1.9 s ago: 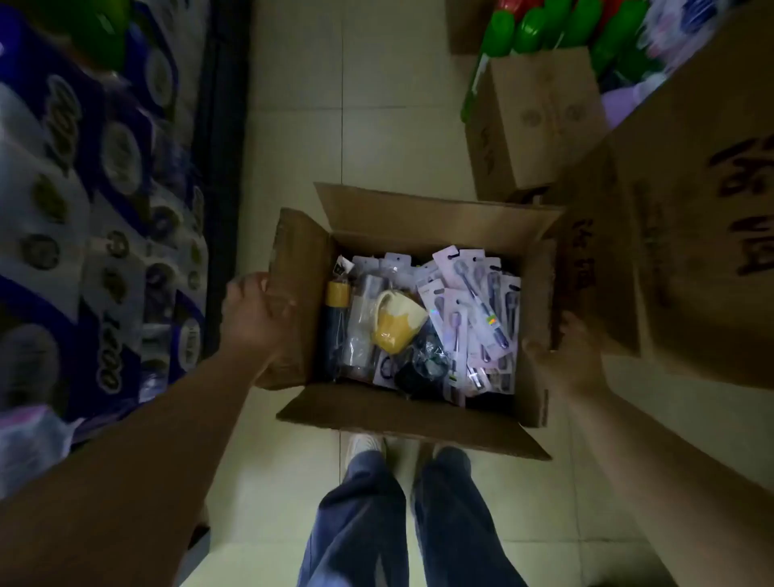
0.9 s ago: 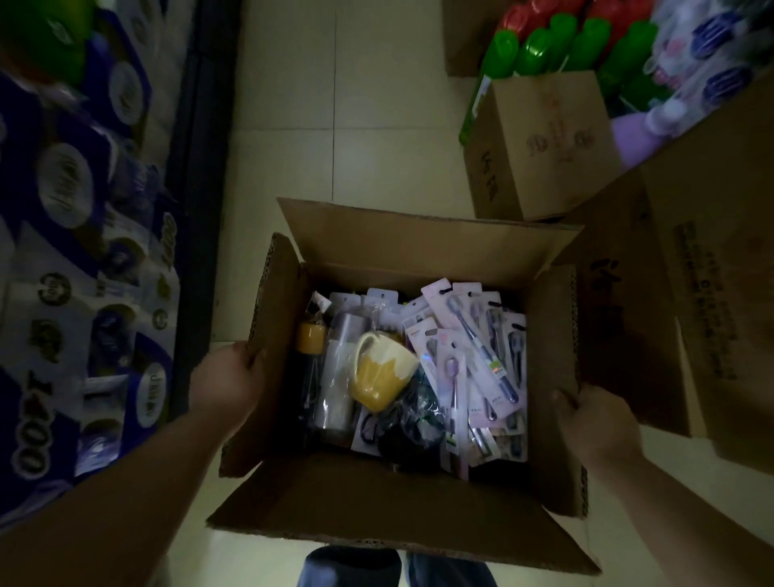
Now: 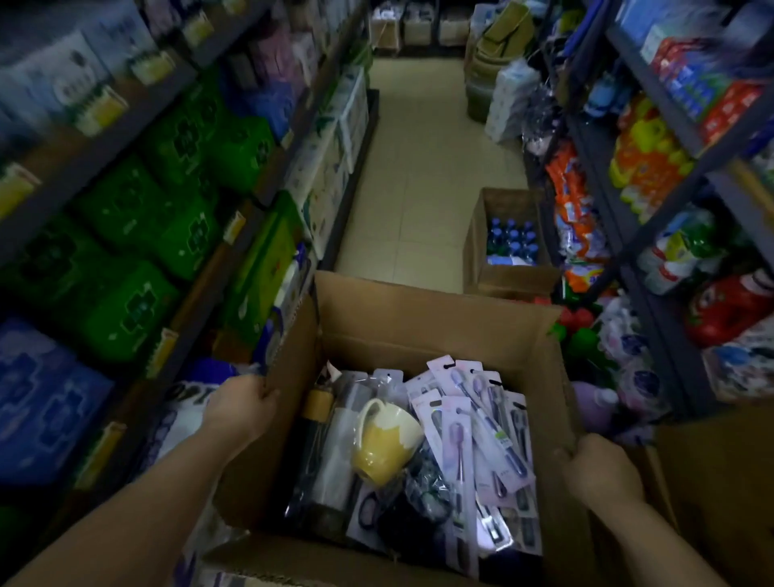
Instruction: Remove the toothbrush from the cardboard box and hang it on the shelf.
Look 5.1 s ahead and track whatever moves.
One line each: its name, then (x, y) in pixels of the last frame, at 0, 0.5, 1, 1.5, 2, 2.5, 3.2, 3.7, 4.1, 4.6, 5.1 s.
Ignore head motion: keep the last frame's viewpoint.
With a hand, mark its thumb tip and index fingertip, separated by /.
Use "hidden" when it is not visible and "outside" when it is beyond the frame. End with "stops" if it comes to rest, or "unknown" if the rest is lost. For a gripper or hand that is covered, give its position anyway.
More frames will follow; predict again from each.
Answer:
open cardboard box of goods: (405, 442) (412, 293) (437, 178) (430, 106) (440, 62) (472, 57) (493, 103) (496, 148) (498, 155) (497, 152) (495, 161)
left hand: (274, 388)/(260, 405) (300, 237)/(291, 250) (349, 121)/(341, 126) (361, 60)/(353, 65) (389, 13)/(383, 16) (440, 13)/(435, 16) (494, 67)/(488, 68) (499, 113)/(492, 114) (501, 122)/(494, 121) (496, 117)/(501, 115) (490, 145)/(498, 146)
right hand: (555, 450)/(564, 469) (527, 278)/(539, 288) (527, 162)/(535, 170) (505, 83)/(515, 90) (503, 50)/(509, 57) (518, 56)/(515, 57) (503, 109)/(498, 110) (497, 157)/(494, 154) (505, 162)/(501, 161) (503, 161)/(509, 169) (499, 161)/(511, 169)

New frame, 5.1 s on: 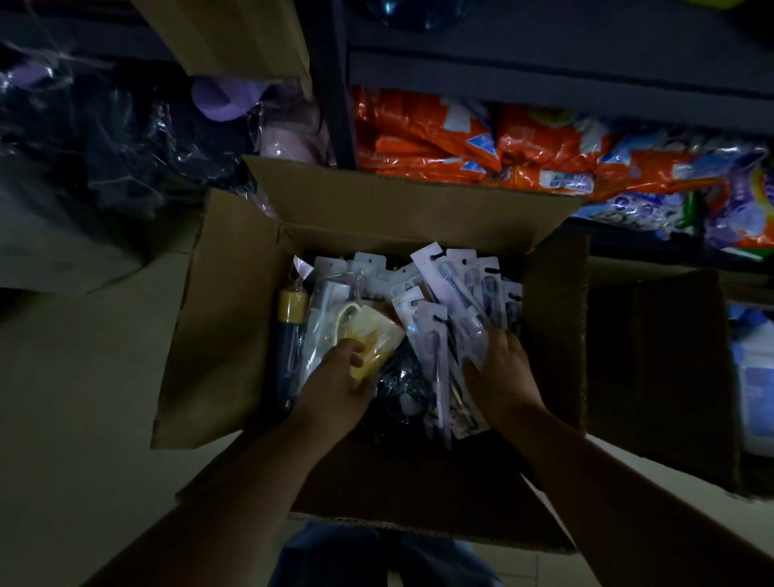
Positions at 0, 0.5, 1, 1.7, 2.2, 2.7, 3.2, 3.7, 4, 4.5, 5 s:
blue toothbrush in pink pack: (455, 303) (462, 309) (481, 327) (486, 344) (503, 334) (518, 338) (561, 351) (495, 399) (481, 422) (565, 439) hidden
violet toothbrush in pink pack: hidden hidden (459, 308) (460, 312) (460, 315) (467, 316) (489, 328) (430, 359) (426, 371) (449, 359) hidden
purple toothbrush pack with green sticker: (435, 369) (435, 368) (440, 368) (442, 369) (438, 371) (379, 390) (351, 406) (372, 421) (364, 436) (352, 424) hidden
gray toothbrush in white pack: hidden hidden hidden hidden hidden (426, 398) (413, 412) (410, 410) (408, 409) (405, 407) hidden
wooden comb in clear packet: hidden hidden hidden hidden (409, 282) (365, 283) (339, 257) (356, 268) (356, 281) (350, 239) hidden
left hand: (369, 375)/(366, 343) (438, 356)/(433, 354) (450, 335)/(428, 343) (454, 356)/(444, 357) (465, 351)/(456, 339) (423, 355)/(408, 335) (391, 364)/(397, 333) (403, 360)/(404, 340) (401, 371)/(401, 348) (408, 382)/(404, 332) unknown
right hand: (461, 355)/(485, 318) (467, 342)/(488, 317) (463, 352)/(484, 335) (461, 363)/(474, 348) (470, 357)/(478, 334) (472, 374)/(475, 334) (479, 374)/(479, 339) (432, 415)/(443, 355) (421, 425)/(429, 377) (447, 428)/(444, 364) unknown

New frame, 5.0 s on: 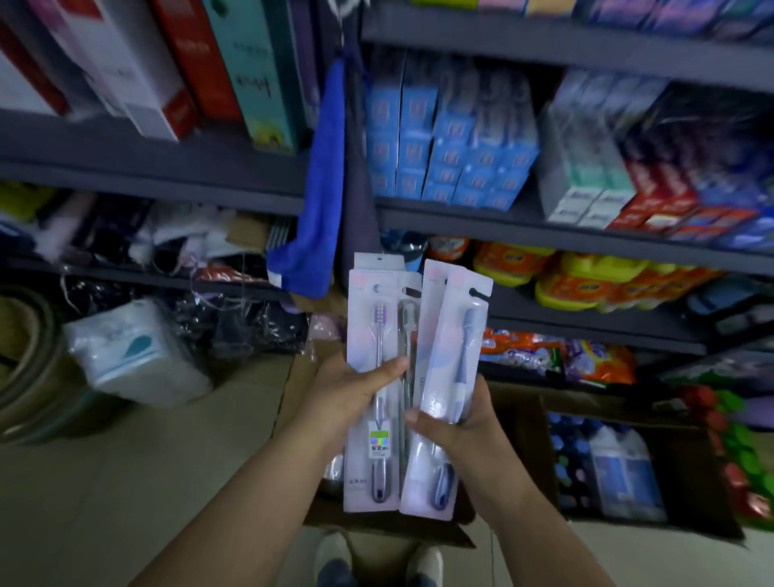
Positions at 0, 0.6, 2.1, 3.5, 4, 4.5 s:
blue toothbrush in pink pack: (450, 393) (548, 350) outside outside outside outside
purple toothbrush pack with green sticker: (374, 399) hidden (603, 359) outside outside hidden
gray toothbrush in white pack: (409, 381) hidden (748, 337) outside outside hidden
wooden comb in clear packet: (379, 284) hidden outside outside hidden hidden
left hand: (413, 363)/(405, 343) (500, 378)/(436, 282) unknown
right hand: (400, 419)/(432, 358) (448, 385)/(492, 287) (690, 390)/(721, 297) outside outside outside

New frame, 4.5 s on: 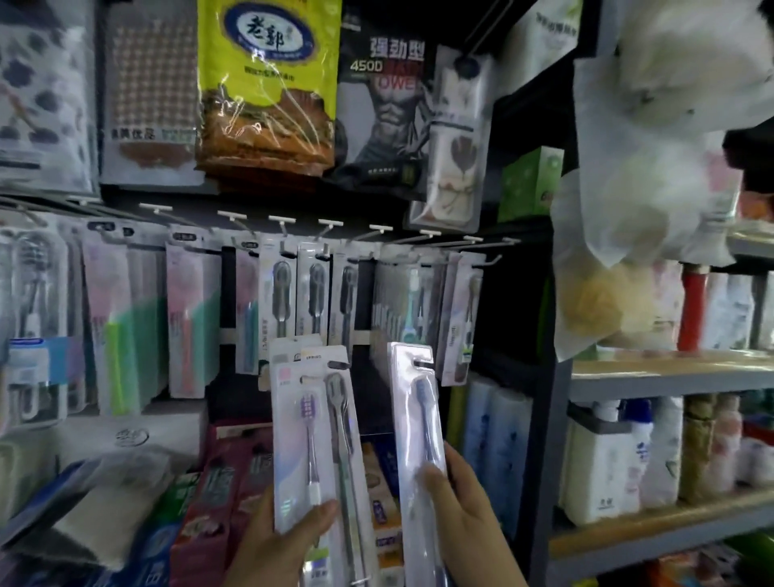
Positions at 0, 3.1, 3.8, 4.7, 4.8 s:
blue toothbrush in pink pack: (420, 460) (507, 380) (500, 334) (482, 339) (482, 339)
violet toothbrush in pink pack: (409, 454) (480, 333) (480, 333) hidden hidden
purple toothbrush pack with green sticker: (307, 484) (329, 459) (352, 425) (354, 430) (357, 437)
gray toothbrush in white pack: (347, 472) (363, 445) (386, 405) (389, 405) (390, 412)
left hand: (367, 531)/(325, 450) (377, 496)/(325, 427) (375, 413)/(341, 370) (393, 413)/(337, 374) (391, 426)/(359, 388)
right hand: (432, 453)/(433, 425) (468, 375)/(472, 366) (470, 319)/(462, 308) (418, 369)/(421, 350) (389, 397)/(388, 380)

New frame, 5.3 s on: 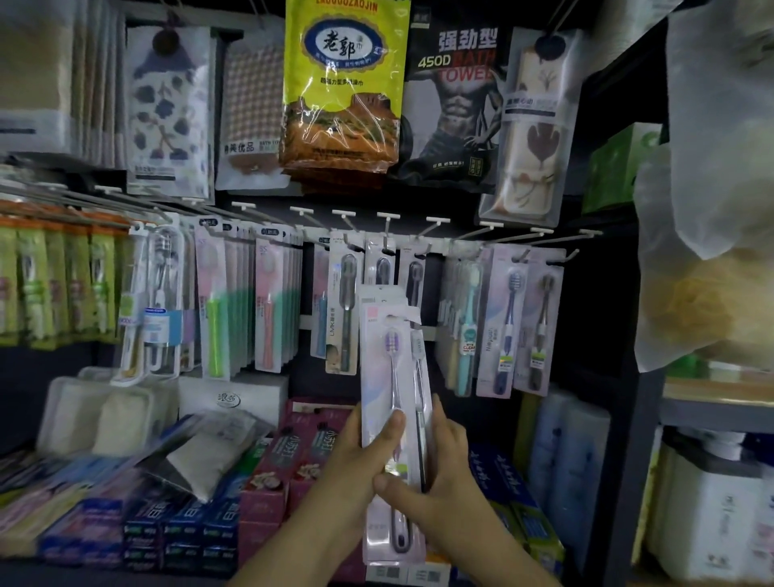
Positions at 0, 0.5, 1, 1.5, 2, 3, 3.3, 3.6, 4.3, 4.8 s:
purple toothbrush pack with green sticker: (393, 438) (424, 430) (433, 435) (517, 356) (525, 334) (510, 337) (507, 336) (509, 330) stops
gray toothbrush in white pack: (422, 405) (405, 355) (381, 402) (377, 430) (394, 417) (390, 416) (393, 422) (391, 436) (407, 447) (435, 443)
wooden comb in clear packet: (381, 309) (365, 385) (343, 384) (335, 387) (360, 384) (356, 386) (356, 387) (357, 394) (371, 398) (356, 419)
left hand: (402, 413)/(394, 385) (391, 420)/(405, 404) (403, 434)/(406, 409) (384, 422)/(382, 401) (412, 408)/(397, 393) (406, 442)/(386, 390) (418, 430)/(392, 394) (399, 437)/(390, 407) (414, 449)/(407, 425) (383, 462)/(381, 442)
right hand: (362, 481)/(422, 384) (405, 452)/(445, 389) (406, 456)/(413, 417) (507, 376)/(529, 340) (533, 352)/(542, 316) (509, 368)/(506, 363) (505, 377)/(503, 367) (503, 379)/(523, 367) (394, 491)/(402, 434) (423, 481)/(431, 443)

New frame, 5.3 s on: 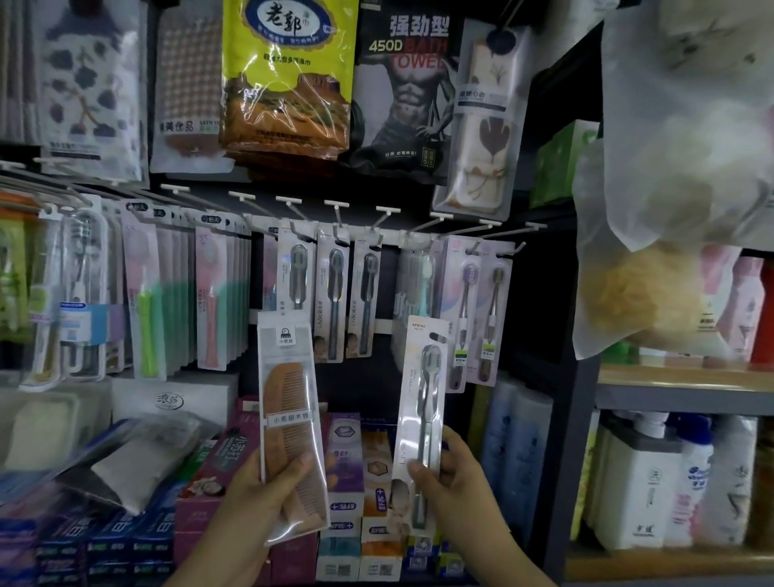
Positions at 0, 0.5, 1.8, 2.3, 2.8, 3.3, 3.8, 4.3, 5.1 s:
gray toothbrush in white pack: (420, 426) (374, 417) (362, 309) (370, 311) (360, 299) (360, 299) hidden hidden hidden
wooden comb in clear packet: (290, 424) (250, 431) hidden hidden (161, 448) (107, 570) outside hidden hidden
left hand: (335, 471)/(320, 443) (289, 461)/(278, 439) unknown
right hand: (409, 466)/(416, 424) (369, 458)/(373, 422) (365, 334)/(374, 318) (372, 336)/(373, 325) (355, 367)/(375, 349) (113, 573)/(108, 557) outside outside unknown

